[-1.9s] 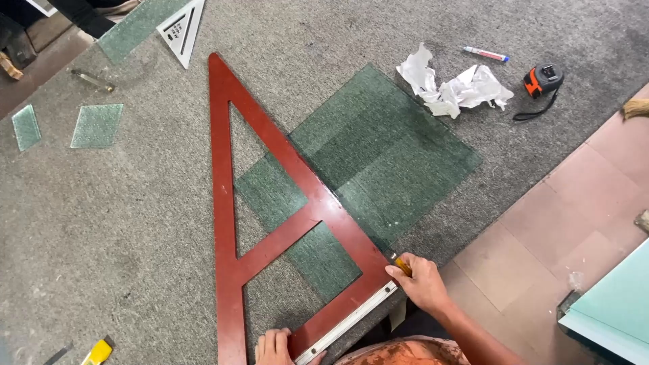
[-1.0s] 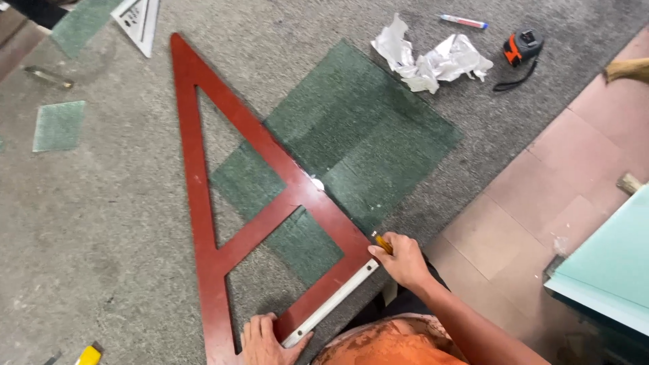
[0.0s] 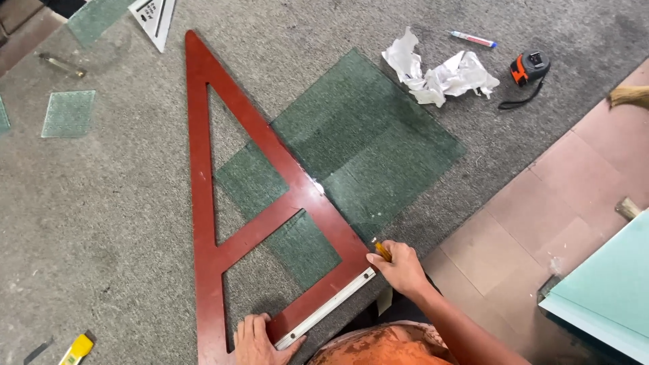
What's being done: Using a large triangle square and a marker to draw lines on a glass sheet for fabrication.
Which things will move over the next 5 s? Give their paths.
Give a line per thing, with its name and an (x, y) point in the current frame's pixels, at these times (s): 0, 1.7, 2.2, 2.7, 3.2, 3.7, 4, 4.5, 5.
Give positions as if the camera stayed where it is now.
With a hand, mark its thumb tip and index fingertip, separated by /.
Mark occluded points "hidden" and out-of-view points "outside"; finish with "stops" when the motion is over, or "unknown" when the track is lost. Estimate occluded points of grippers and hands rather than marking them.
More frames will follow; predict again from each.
yellow-handled glass cutter: (383, 251) hidden hidden (494, 42) outside (578, 15) outside outside (614, 1)
crumpled white paper: (439, 75) (439, 75) (439, 75) (439, 75) (301, 72) (518, 118) (503, 123) (479, 130) (479, 130)
white marker with blue end: (474, 40) (474, 40) (474, 40) (474, 40) outside (556, 11) outside outside (581, 4)
small blue marker cap: hidden hidden hidden hidden (468, 29) (468, 29) (502, 8) outside outside

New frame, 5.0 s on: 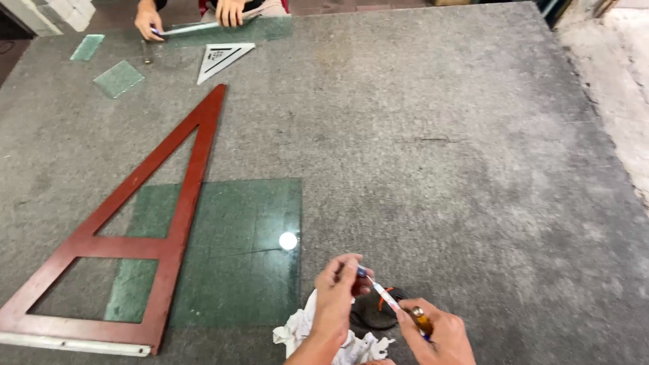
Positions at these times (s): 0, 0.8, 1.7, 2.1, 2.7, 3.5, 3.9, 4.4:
yellow-handled glass cutter: (422, 322) (405, 315) (236, 191) (237, 195) (235, 209) (243, 252) (238, 262) (251, 291)
white marker with blue end: (391, 302) (371, 333) (243, 344) (198, 347) (193, 344) (180, 345) (171, 348) (192, 344)
small blue marker cap: (362, 271) (329, 325) (203, 357) outside (162, 361) (149, 363) outside outside
left hand: (354, 263)/(362, 258) (366, 327)/(355, 333) unknown
right hand: (402, 314)/(397, 314) (379, 326)/(380, 323) (221, 185)/(223, 193) (219, 193)/(224, 201) (233, 222)/(242, 220) (229, 250)/(232, 260) (233, 274)/(243, 280) (248, 299)/(257, 301)

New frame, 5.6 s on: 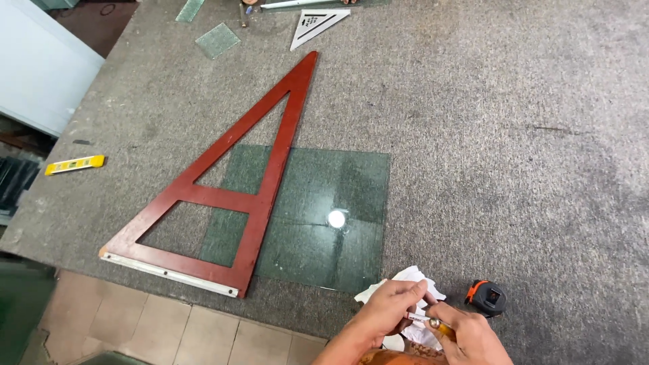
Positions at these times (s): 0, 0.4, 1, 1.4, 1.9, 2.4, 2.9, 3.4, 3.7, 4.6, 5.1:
yellow-handled glass cutter: (444, 328) (516, 289) (560, 271) (558, 295) (570, 301) (468, 303) (390, 155) (390, 154) (390, 168) (354, 223) (357, 223)
crumpled white paper: (411, 299) (404, 310) (414, 309) (415, 215) (465, 153) stops
white marker with blue end: (418, 318) (493, 283) (545, 262) (556, 277) (553, 279) (558, 286) stops
small blue marker cap: hidden (475, 275) (529, 251) (545, 264) stops
left hand: (427, 284)/(432, 304) (396, 305)/(383, 290) (414, 321)/(403, 308) (468, 237)/(444, 213) (384, 282)/(374, 259) (307, 167)/(303, 177) (305, 150)/(304, 159) (306, 155)/(305, 164) (302, 171)/(301, 179) (314, 209)/(313, 217) (313, 209)/(308, 214)
right hand: (431, 327)/(432, 324) (499, 292)/(500, 288) (543, 267)/(553, 282) (547, 295)/(561, 301) (551, 298)/(576, 301) (433, 295)/(443, 299) (381, 162)/(389, 175) (381, 162)/(388, 172) (380, 177)/(387, 187) (342, 210)/(339, 218) (343, 212)/(342, 220)

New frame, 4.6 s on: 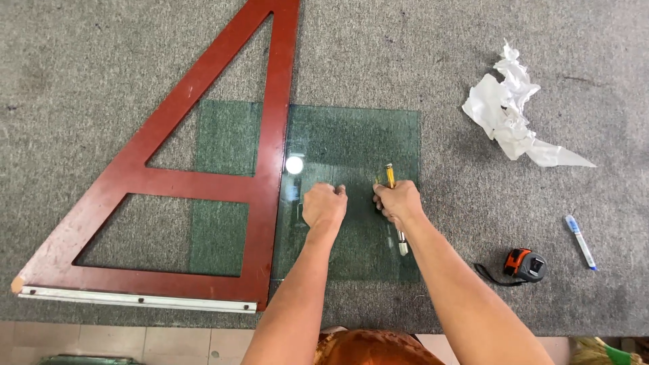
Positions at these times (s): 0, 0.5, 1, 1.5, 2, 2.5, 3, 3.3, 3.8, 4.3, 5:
yellow-handled glass cutter: (396, 206) (396, 203) (386, 201) (388, 233) (388, 235) (388, 235) (388, 235) (386, 234) (385, 234) (388, 235) (470, 216)
left hand: (342, 192)/(338, 200) (343, 192)/(332, 198) (333, 231)/(324, 234) (325, 259)/(314, 260) (325, 262)/(312, 263) (327, 261)/(314, 261) (327, 261)/(315, 263) (327, 259)/(315, 261) (327, 259)/(314, 262) (329, 261)/(316, 263) (348, 304)/(333, 306)
right hand: (378, 191)/(376, 201) (377, 191)/(377, 202) (379, 217)/(382, 228) (383, 250)/(390, 262) (383, 253)/(389, 265) (383, 253)/(389, 265) (384, 253)/(389, 264) (383, 253)/(389, 264) (380, 254)/(388, 263) (382, 255)/(392, 262) (509, 211)/(521, 198)

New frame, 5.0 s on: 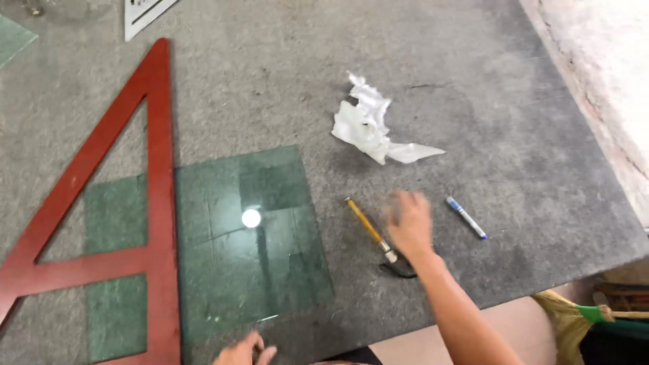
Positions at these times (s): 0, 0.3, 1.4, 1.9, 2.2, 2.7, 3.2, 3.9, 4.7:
white marker with blue end: (469, 220) (466, 212) hidden (417, 179) (246, 172) (200, 165) (202, 165) (198, 166) (202, 179)
small blue marker cap: (453, 204) (457, 203) hidden hidden outside (14, 338) (23, 334) (21, 334) (15, 333)
left hand: (274, 345)/(258, 352) (320, 329)/(307, 329) unknown
right hand: (387, 209)/(395, 195) (468, 217)/(472, 210) unknown

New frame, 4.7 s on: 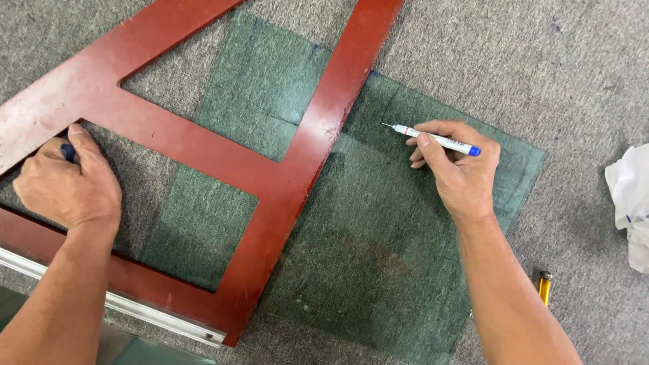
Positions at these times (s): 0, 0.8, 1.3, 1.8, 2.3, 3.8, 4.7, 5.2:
white marker with blue end: (436, 140) (438, 188) (462, 208) (443, 223) (446, 230) (387, 347) (578, 233) (580, 194)
small blue marker cap: (68, 151) (63, 150) (62, 150) (64, 148) (64, 147) (58, 135) hidden hidden
left hand: (73, 127)/(76, 164) (69, 123)/(75, 165) (67, 122)/(77, 162) (73, 122)/(72, 166) (76, 123)/(79, 167) (73, 113)/(67, 145) unknown
right hand: (420, 133)/(415, 131) (420, 190)/(417, 184) (443, 209)/(439, 202) (426, 219)/(423, 211) (427, 225)/(424, 219) (367, 344)/(364, 343) (562, 220)/(565, 209) (564, 182)/(567, 175)

